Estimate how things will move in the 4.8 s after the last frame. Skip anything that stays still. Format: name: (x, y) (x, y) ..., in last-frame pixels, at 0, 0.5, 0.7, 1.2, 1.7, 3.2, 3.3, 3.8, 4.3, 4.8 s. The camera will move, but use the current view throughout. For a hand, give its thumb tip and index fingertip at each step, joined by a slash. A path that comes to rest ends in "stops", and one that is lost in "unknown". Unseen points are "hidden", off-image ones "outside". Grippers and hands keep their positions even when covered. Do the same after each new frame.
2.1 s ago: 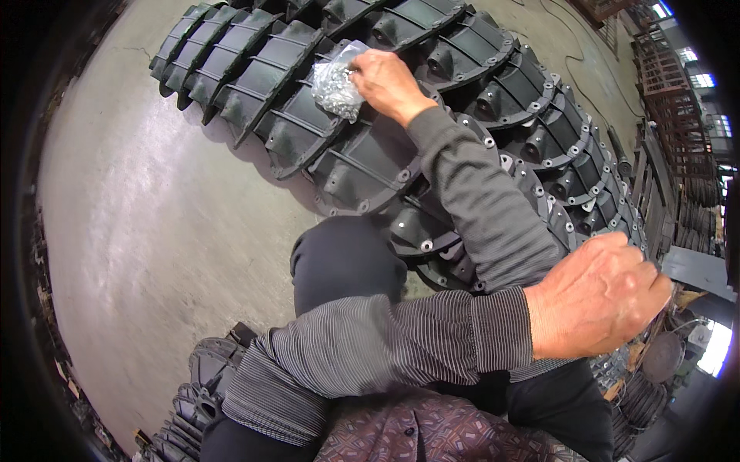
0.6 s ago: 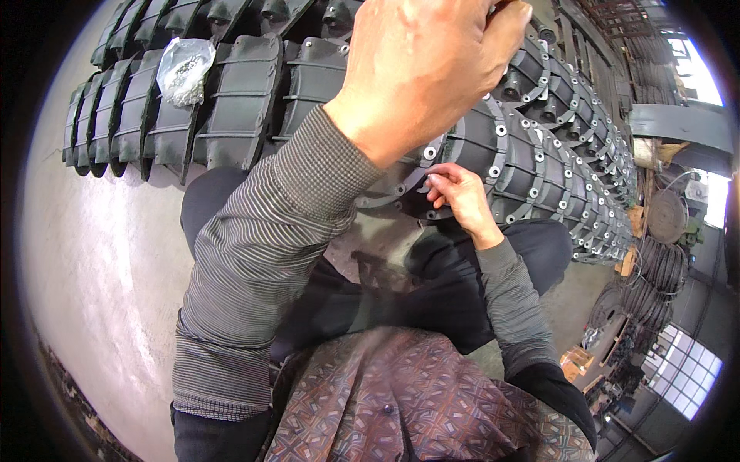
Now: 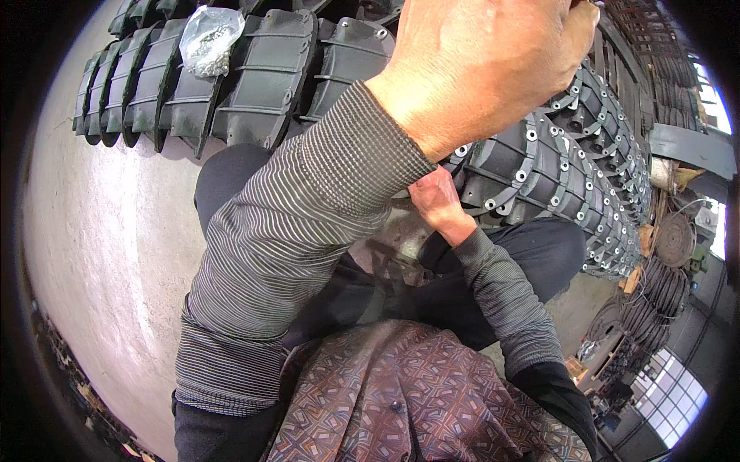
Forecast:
left hand: (592, 9)/(562, 12) (584, 9)/(555, 15) (591, 13)/(561, 15) (578, 35)/(545, 35) (579, 39)/(543, 37) (578, 45)/(553, 39) (583, 51)/(555, 44) (585, 59)/(557, 52) stops
right hand: (404, 177)/(401, 167) (401, 178)/(401, 175) (402, 177)/(402, 176) (399, 174)/(400, 174) (398, 183)/(397, 177) (384, 185)/(391, 160) (385, 186)/(392, 164) (377, 180)/(384, 151) (377, 185)/(379, 143) (375, 178)/(384, 132)

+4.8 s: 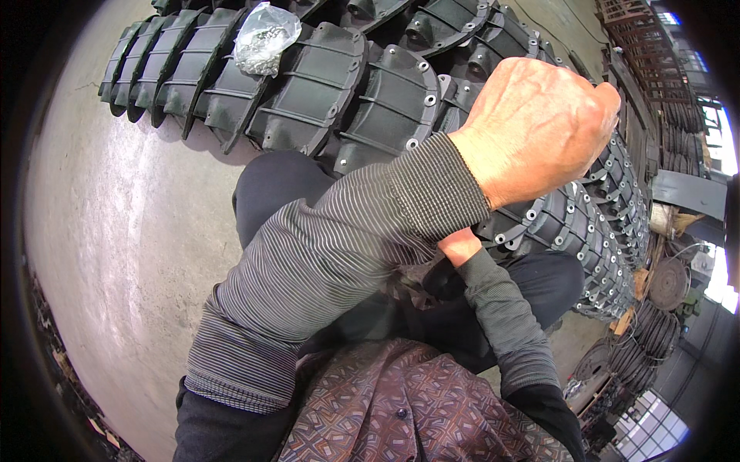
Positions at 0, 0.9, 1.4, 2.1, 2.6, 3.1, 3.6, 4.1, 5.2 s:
left hand: (602, 124)/(583, 113) (608, 125)/(583, 116) (592, 123)/(578, 117) (605, 128)/(581, 119) (586, 122)/(577, 118) (603, 124)/(581, 120) (601, 123)/(579, 120) (593, 126)/(579, 114) (585, 135)/(576, 127)
right hand: (400, 201)/(414, 160) (411, 216)/(420, 195) (410, 210)/(413, 183) (407, 205)/(411, 192) (410, 208)/(418, 173) (406, 203)/(419, 162) (406, 215)/(414, 177) (419, 202)/(410, 186) (407, 200)/(409, 198)

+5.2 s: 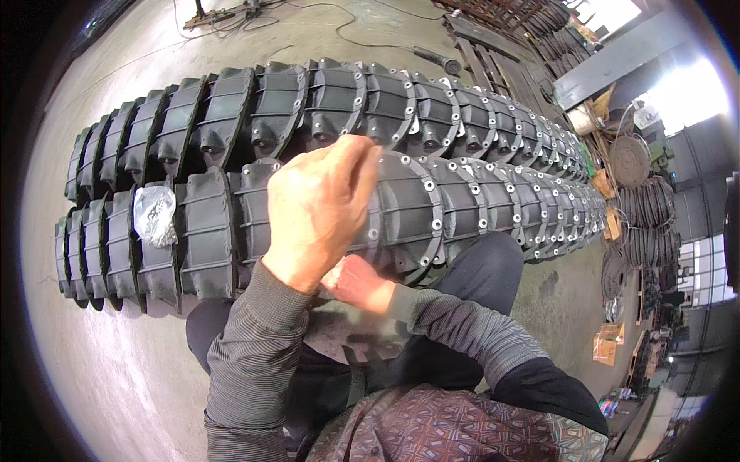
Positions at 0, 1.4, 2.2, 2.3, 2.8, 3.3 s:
left hand: (377, 156)/(364, 157) (372, 132)/(342, 155) (343, 111)/(319, 133) (349, 115)/(324, 135) (356, 121)/(332, 137) (361, 123)/(340, 133)

